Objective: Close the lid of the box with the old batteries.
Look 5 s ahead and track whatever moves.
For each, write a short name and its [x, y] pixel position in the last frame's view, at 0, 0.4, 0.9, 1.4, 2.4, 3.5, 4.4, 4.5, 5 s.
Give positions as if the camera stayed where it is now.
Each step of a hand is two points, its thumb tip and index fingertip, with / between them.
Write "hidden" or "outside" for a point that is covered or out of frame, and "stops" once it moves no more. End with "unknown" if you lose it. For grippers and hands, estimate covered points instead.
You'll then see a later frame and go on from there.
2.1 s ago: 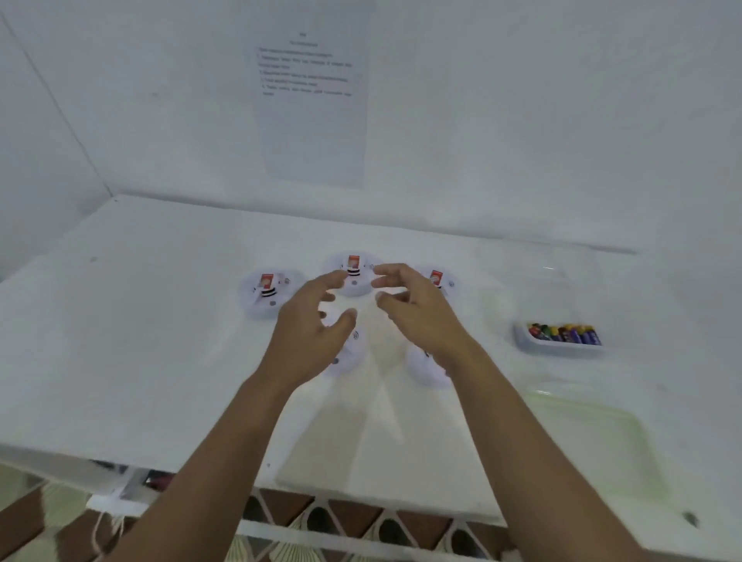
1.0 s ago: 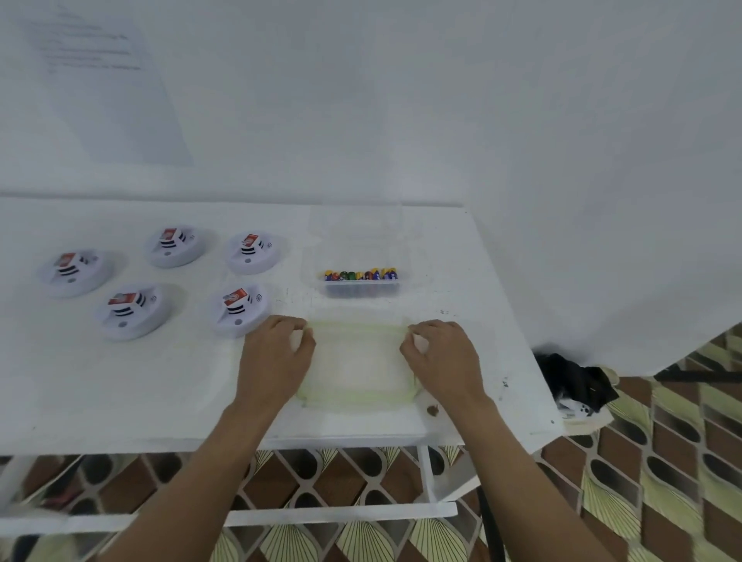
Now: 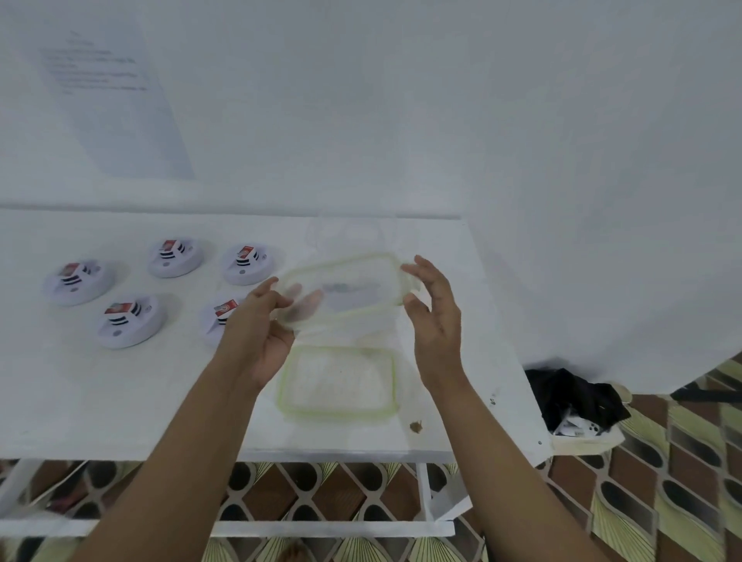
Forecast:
clear plastic lid with green rim: [343, 290] [342, 266] [347, 268] [349, 267] [377, 271] [410, 285] [415, 288] stops
clear plastic box with batteries: [348, 297] [348, 297] [348, 297] [353, 289] [381, 290] [413, 298] [415, 303] stops
left hand: [288, 300]/[288, 282] [305, 260]/[294, 238] [327, 263]/[308, 248] [322, 261]/[309, 245] [370, 277]/[336, 277] [403, 274]/[384, 250] [403, 278]/[380, 248] [399, 279]/[381, 250] [409, 288]/[401, 257]
right hand: [403, 296]/[401, 269] [382, 260]/[401, 231] [388, 261]/[396, 254] [390, 260]/[391, 252] [421, 266]/[443, 266] [430, 267]/[434, 271] [456, 284]/[465, 279] [456, 283]/[463, 279] [454, 278]/[462, 272]

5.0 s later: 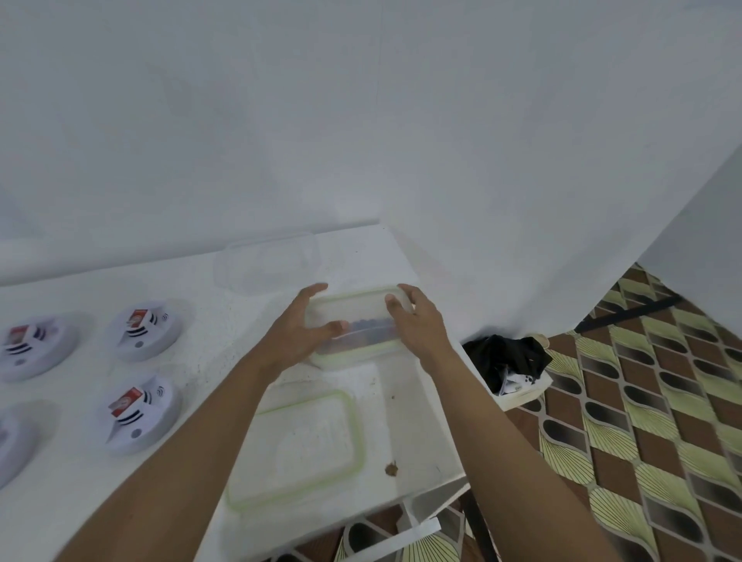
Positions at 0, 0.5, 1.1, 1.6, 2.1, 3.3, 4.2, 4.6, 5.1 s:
clear plastic lid with green rim: [356, 323] [368, 319] [362, 320] [359, 325] [357, 318] [272, 338] stops
clear plastic lid with green rim: [296, 448] [296, 448] [296, 448] [296, 448] [296, 448] [296, 448] [286, 365] [267, 293] [261, 244]
clear plastic box with batteries: [358, 335] [366, 330] [361, 329] [358, 334] [355, 331] [276, 352] stops
left hand: [349, 320]/[332, 285] [354, 315]/[330, 319] [356, 309]/[336, 279] [356, 294]/[341, 257] [341, 292]/[301, 304] [229, 415]/[214, 411] [200, 357]/[196, 374] [173, 313]/[190, 300] [222, 251]/[182, 242]
right hand: [392, 295]/[398, 285] [396, 302]/[420, 290] [387, 301]/[386, 287] [369, 298]/[374, 287] [392, 310]/[399, 303] [342, 402]/[342, 376] [353, 326]/[351, 308] [345, 285]/[329, 267] [303, 238]/[328, 215]

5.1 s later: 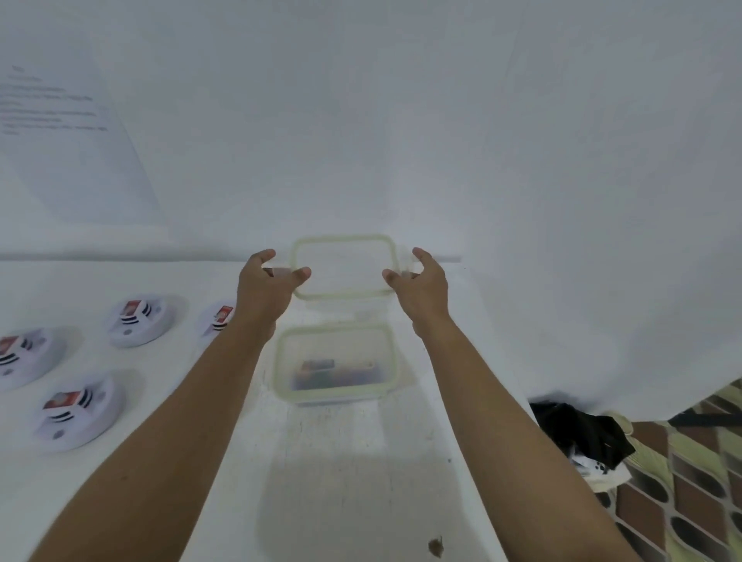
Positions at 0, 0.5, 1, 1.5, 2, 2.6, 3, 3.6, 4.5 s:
clear plastic lid with green rim: [344, 267] [348, 276] [349, 278] [350, 275] [351, 276] [352, 281] [363, 276] [362, 275] [364, 283]
empty clear plastic box: [345, 285] [345, 285] [348, 290] [349, 287] [350, 287] [352, 292] [362, 287] stops
left hand: [308, 267]/[275, 252] [318, 268]/[291, 265] [316, 267]/[296, 267] [321, 263]/[297, 258] [323, 266]/[308, 250] [338, 268]/[326, 255] [366, 278]/[329, 274] [364, 266]/[335, 249] [349, 262]/[316, 257]
right hand: [386, 269]/[414, 249] [389, 274]/[405, 272] [387, 270]/[402, 272] [392, 266]/[406, 261] [386, 268]/[394, 266] [394, 264]/[409, 264] [382, 263]/[391, 265] [379, 262]/[378, 265] [388, 272]/[409, 266]

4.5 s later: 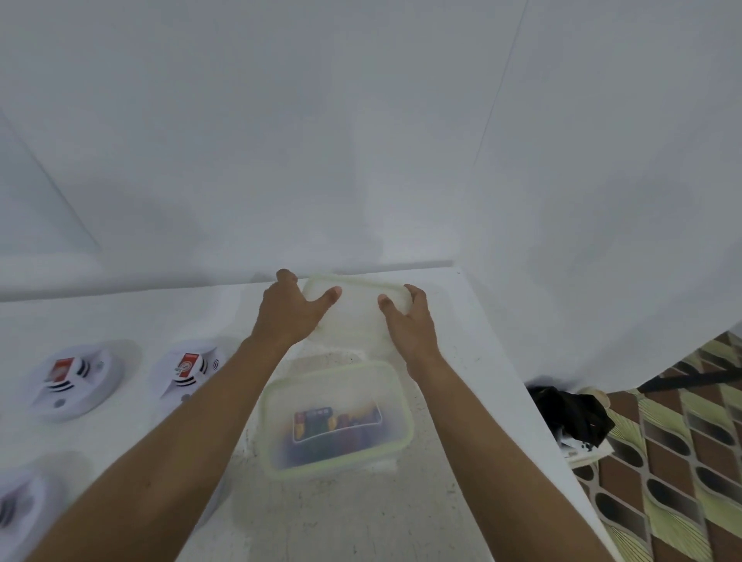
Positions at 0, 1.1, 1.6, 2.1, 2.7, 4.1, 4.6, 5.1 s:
clear plastic lid with green rim: [335, 418] [335, 418] [335, 418] [335, 418] [335, 418] [336, 415] [328, 436] [328, 441]
clear plastic lid with green rim: [355, 307] [355, 311] [357, 303] [358, 301] [357, 301] [320, 334] stops
clear plastic box with batteries: [336, 432] [336, 432] [336, 432] [336, 432] [336, 432] [337, 432] [330, 454] [330, 461]
empty clear plastic box: [354, 321] [355, 325] [355, 318] [357, 315] [356, 316] [322, 346] stops
left hand: [336, 286]/[294, 279] [345, 297]/[326, 291] [343, 291]/[315, 294] [349, 286]/[326, 265] [361, 311]/[349, 275] [276, 336]/[239, 335] [288, 407]/[261, 405] [269, 373]/[249, 358]
right hand: [383, 294]/[403, 282] [392, 285]/[410, 276] [373, 286]/[391, 274] [374, 285]/[395, 269] [379, 289]/[387, 272] [391, 343]/[383, 340] [387, 389]/[373, 391] [392, 362]/[389, 337]

